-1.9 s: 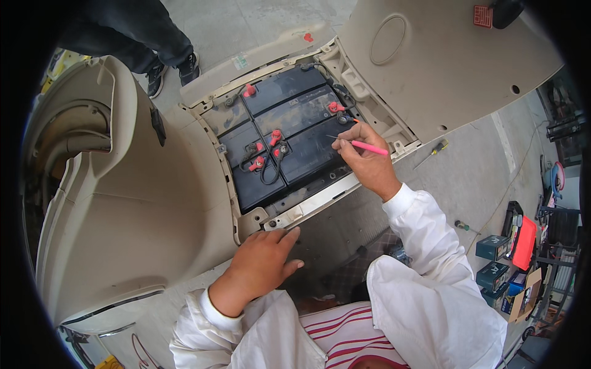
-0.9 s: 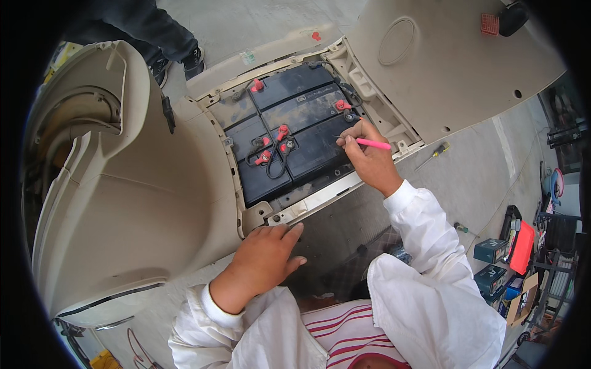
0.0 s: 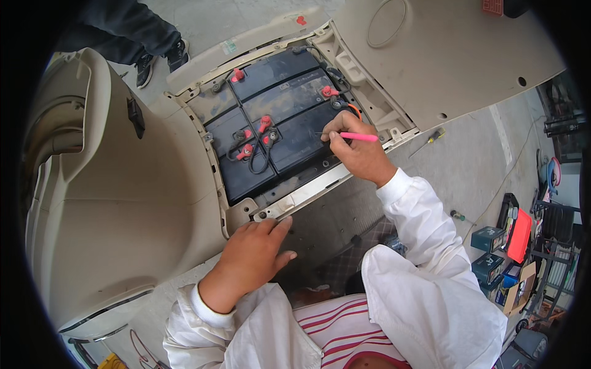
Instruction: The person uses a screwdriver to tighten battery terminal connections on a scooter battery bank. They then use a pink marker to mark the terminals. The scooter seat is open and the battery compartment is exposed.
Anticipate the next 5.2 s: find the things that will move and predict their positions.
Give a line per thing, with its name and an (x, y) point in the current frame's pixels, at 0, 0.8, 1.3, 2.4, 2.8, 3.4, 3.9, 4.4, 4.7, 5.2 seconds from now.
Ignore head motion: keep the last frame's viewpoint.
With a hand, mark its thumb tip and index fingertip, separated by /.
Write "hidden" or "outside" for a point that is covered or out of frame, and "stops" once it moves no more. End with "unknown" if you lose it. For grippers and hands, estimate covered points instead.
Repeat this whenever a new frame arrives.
pink-handled pointed screwdriver: (348, 136) (349, 135) (348, 140) (348, 125) (349, 124) (351, 126) (353, 126) (352, 125) (315, 175) (388, 127)
right hand: (332, 136)/(333, 136) (333, 132)/(334, 131) (334, 136)/(337, 134) (329, 126)/(330, 124) (330, 125)/(333, 123) (333, 129)/(334, 128) (335, 126)/(336, 125) (335, 126)/(335, 123) (307, 162)/(297, 140) (363, 116)/(358, 98)

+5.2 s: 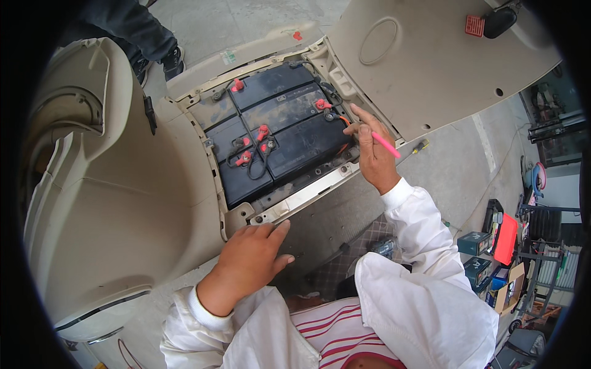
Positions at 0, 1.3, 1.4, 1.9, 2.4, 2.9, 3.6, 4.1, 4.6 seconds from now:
pink-handled pointed screwdriver: (377, 137) (296, 81) (297, 78) (303, 77) (303, 77) (308, 76) (311, 74) (331, 121) (328, 159)
right hand: (355, 126)/(350, 110) (278, 85)/(284, 83) (279, 83)/(285, 82) (282, 82)/(287, 82) (285, 80)/(290, 80) (292, 79)/(297, 81) (295, 76)/(300, 78) (296, 117)/(299, 117) (298, 162)/(302, 161)

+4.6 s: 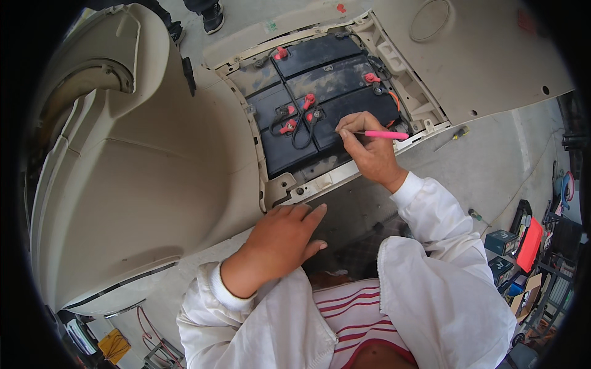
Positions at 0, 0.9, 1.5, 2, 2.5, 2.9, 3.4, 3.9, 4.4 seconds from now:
pink-handled pointed screwdriver: (374, 134) (369, 133) (365, 136) (311, 150) (306, 156) (310, 148) (315, 140) (315, 142) (338, 125)
right hand: (343, 135)/(347, 134) (341, 134)/(347, 133) (339, 135)/(342, 134) (288, 155)/(291, 152) (287, 158)/(290, 155) (290, 151)/(292, 147) (294, 149)/(296, 146) (294, 148)/(297, 145) (304, 138)/(305, 132)

